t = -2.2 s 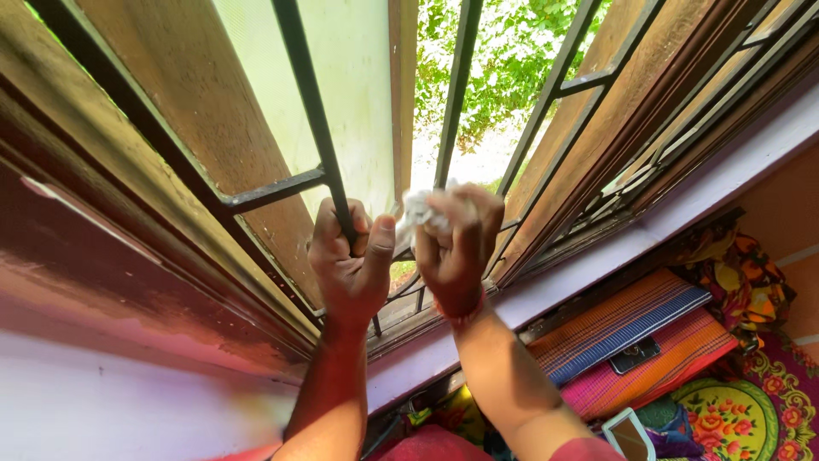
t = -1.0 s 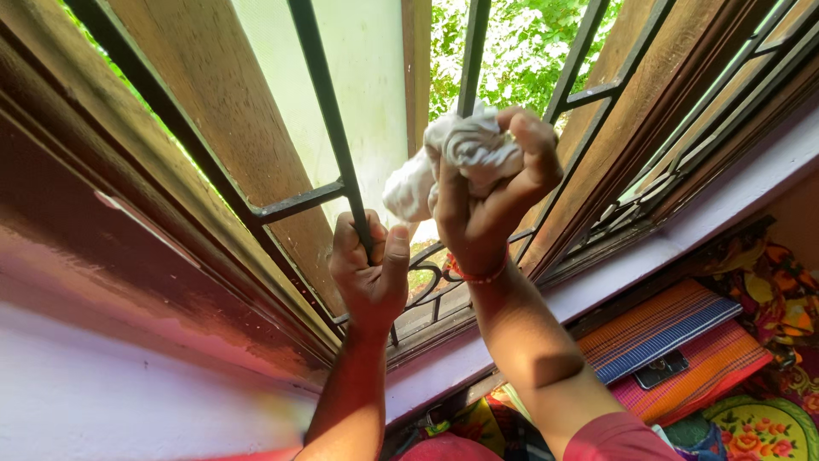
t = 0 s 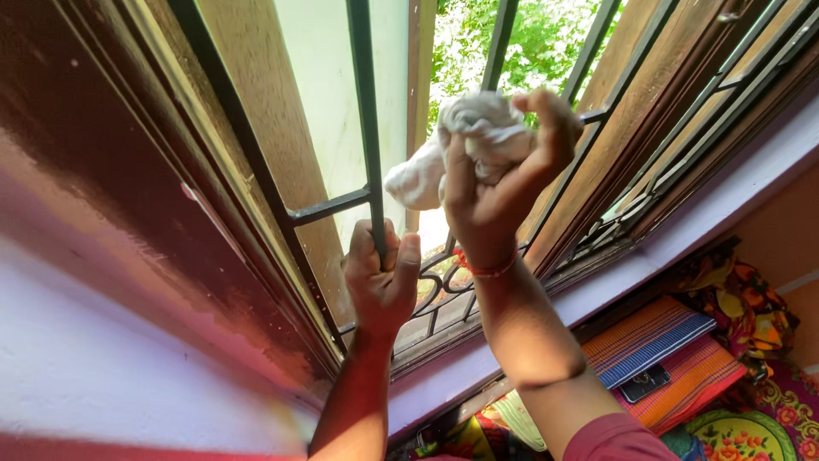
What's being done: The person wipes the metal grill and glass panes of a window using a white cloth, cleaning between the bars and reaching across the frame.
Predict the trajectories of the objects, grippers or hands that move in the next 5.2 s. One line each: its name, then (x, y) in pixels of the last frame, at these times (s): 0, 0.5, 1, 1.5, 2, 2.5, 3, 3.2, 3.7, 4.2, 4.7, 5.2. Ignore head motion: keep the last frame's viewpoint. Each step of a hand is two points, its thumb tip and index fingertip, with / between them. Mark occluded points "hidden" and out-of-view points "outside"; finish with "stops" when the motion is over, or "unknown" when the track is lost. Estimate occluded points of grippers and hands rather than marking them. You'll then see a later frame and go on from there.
white cloth: (463, 146) (475, 264) (489, 380) (428, 230) (424, 247) (426, 231) (432, 207) (427, 230) (418, 246) (424, 214) (433, 197) (428, 182)
left hand: (409, 237)/(394, 251) (382, 258)/(397, 250) (489, 367)/(437, 318) (407, 238)/(391, 244) (397, 268)/(380, 248) (395, 254)/(385, 229) (406, 240)/(395, 218) (413, 246)/(403, 228) (396, 262)/(384, 241) (409, 244)/(381, 221) (413, 237)/(392, 221) (405, 227)/(365, 200)
right hand: (462, 140)/(530, 112) (458, 281)/(513, 254) (517, 448)/(559, 349) (467, 234)/(499, 246) (461, 236)/(489, 198) (467, 211)/(469, 187) (465, 191)/(475, 167) (456, 202)/(469, 187) (436, 219)/(457, 201) (445, 192)/(472, 167) (459, 179)/(488, 147) (447, 168)/(495, 129)

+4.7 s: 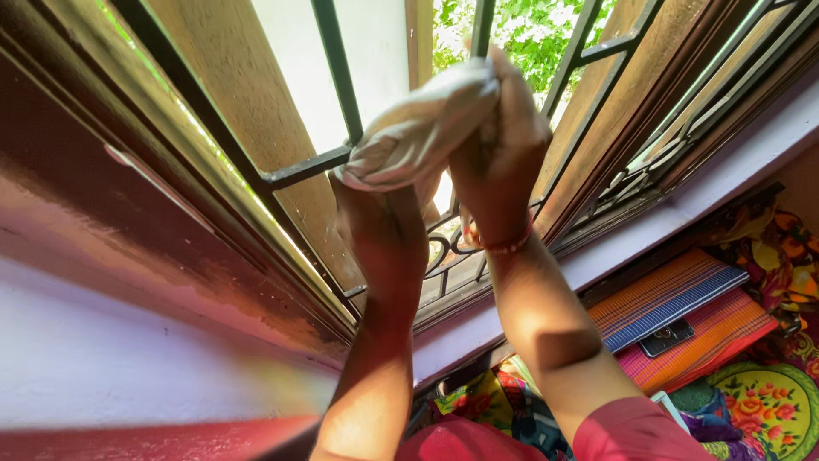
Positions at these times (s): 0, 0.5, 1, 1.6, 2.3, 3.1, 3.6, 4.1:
white cloth: (417, 129) (410, 112) (401, 156) (402, 187) (403, 187) (408, 135) (406, 178) (399, 197)
left hand: (396, 175)/(375, 158) (388, 164)/(344, 135) (399, 175)/(369, 152) (400, 199)/(363, 174) (395, 215)/(369, 191) (400, 173)/(373, 146) (395, 203)/(365, 179) (391, 208)/(369, 185)
right hand: (445, 108)/(478, 70) (430, 94)/(483, 44) (427, 131)/(460, 94) (418, 164)/(476, 110) (403, 170)/(469, 108) (435, 114)/(476, 70) (416, 155)/(458, 108) (406, 170)/(446, 137)

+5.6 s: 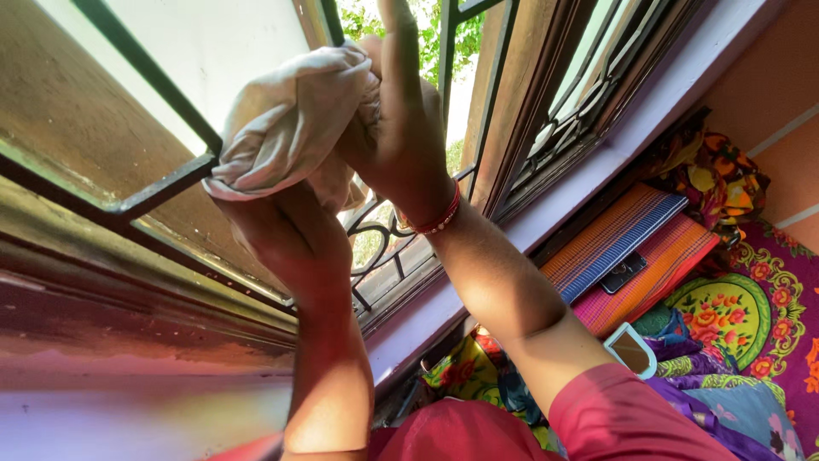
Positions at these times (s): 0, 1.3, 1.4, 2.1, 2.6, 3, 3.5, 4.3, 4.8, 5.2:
white cloth: (297, 125) (466, 223) (480, 224) (553, 56) (545, 68) (515, 152) (484, 204) (467, 221) (490, 201) (483, 207)
left hand: (287, 177)/(250, 162) (462, 224)/(450, 197) (485, 235)/(467, 201) (466, 86)/(427, 55) (460, 82)/(461, 98) (456, 84)/(457, 97) (484, 89)/(459, 107) (486, 91)/(456, 102) stops
right hand: (313, 114)/(392, 16) (510, 245)/(490, 225) (511, 243)/(479, 223) (479, 93)/(506, 56) (482, 74)/(518, 36) (468, 157)/(487, 132) (465, 218)/(495, 192) (441, 215)/(458, 184) (470, 203)/(476, 187) (462, 198)/(465, 171)

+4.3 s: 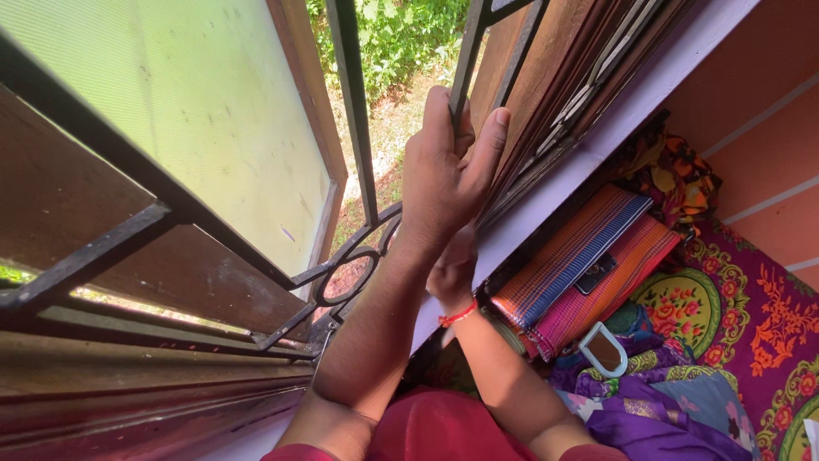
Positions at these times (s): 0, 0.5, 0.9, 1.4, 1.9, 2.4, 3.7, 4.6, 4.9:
white cloth: (461, 243) (481, 219) (474, 225) (465, 234) (527, 116) (560, 125) (443, 272) (421, 320) (407, 305)
left hand: (502, 115)/(465, 125) (504, 124)/(466, 132) (504, 120)/(466, 129) (504, 121)/(466, 130) (499, 118)/(466, 129) (493, 112)/(468, 108) (508, 149)/(461, 122) (418, 352)/(405, 346) (399, 327)/(377, 300)
right hand: (432, 238)/(450, 203) (460, 221)/(465, 203) (454, 217)/(457, 189) (450, 217)/(458, 185) (492, 157)/(535, 109) (509, 159)/(561, 123) (424, 283)/(431, 263) (413, 308)/(419, 299) (401, 312)/(400, 288)

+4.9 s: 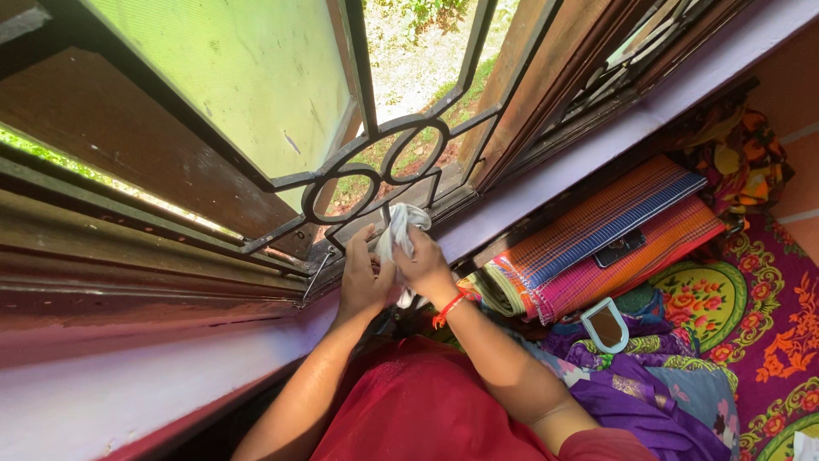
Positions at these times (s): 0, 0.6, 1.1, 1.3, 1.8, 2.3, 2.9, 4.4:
white cloth: (402, 239) (446, 228) (446, 223) (392, 242) (363, 245) (469, 235) (466, 256) (626, 224)
left hand: (388, 258)/(370, 226) (402, 272)/(389, 240) (405, 272)/(373, 232) (393, 279)/(362, 248) (385, 293)/(374, 258) (470, 291)/(466, 232) (460, 268)/(443, 234) (672, 158)/(693, 114)
right hand: (394, 245)/(399, 221) (461, 218)/(471, 210) (456, 215)/(471, 199) (387, 254)/(391, 230) (377, 264)/(369, 248) (499, 233)/(492, 220) (514, 269)/(502, 249) (616, 228)/(634, 203)

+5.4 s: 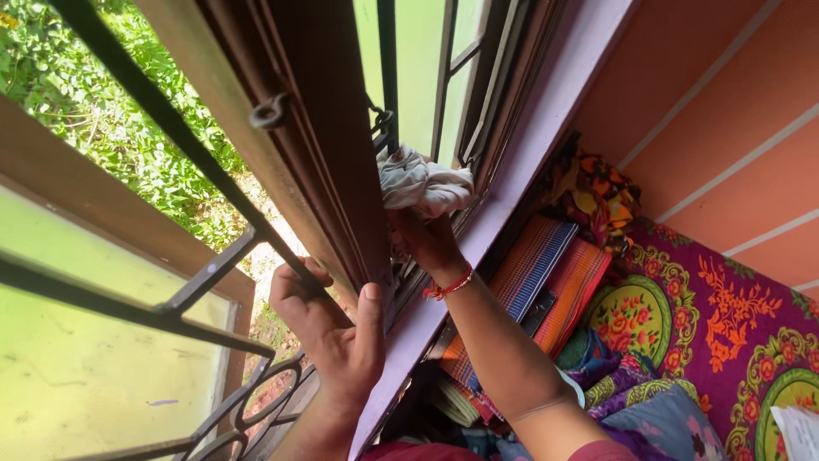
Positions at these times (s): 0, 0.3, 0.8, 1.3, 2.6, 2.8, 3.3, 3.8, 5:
white cloth: (424, 186) (413, 183) (405, 204) (439, 208) (439, 86) (377, 44) (398, 171) (368, 23) (416, 213)
left hand: (370, 291)/(305, 263) (377, 284)/(294, 261) (422, 278)/(342, 278) (446, 206)/(384, 182) (373, 205)/(346, 178) (377, 202)/(352, 176) (382, 209)/(352, 175) (372, 202)/(355, 177) (378, 214)/(362, 170)
right hand: (395, 207)/(389, 187) (384, 207)/(376, 188) (382, 232)/(371, 222) (441, 209)/(459, 186) (398, 90)/(421, 71) outside/(412, 7) (383, 193)/(392, 159) (367, 57)/(385, 4) (416, 211)/(415, 199)

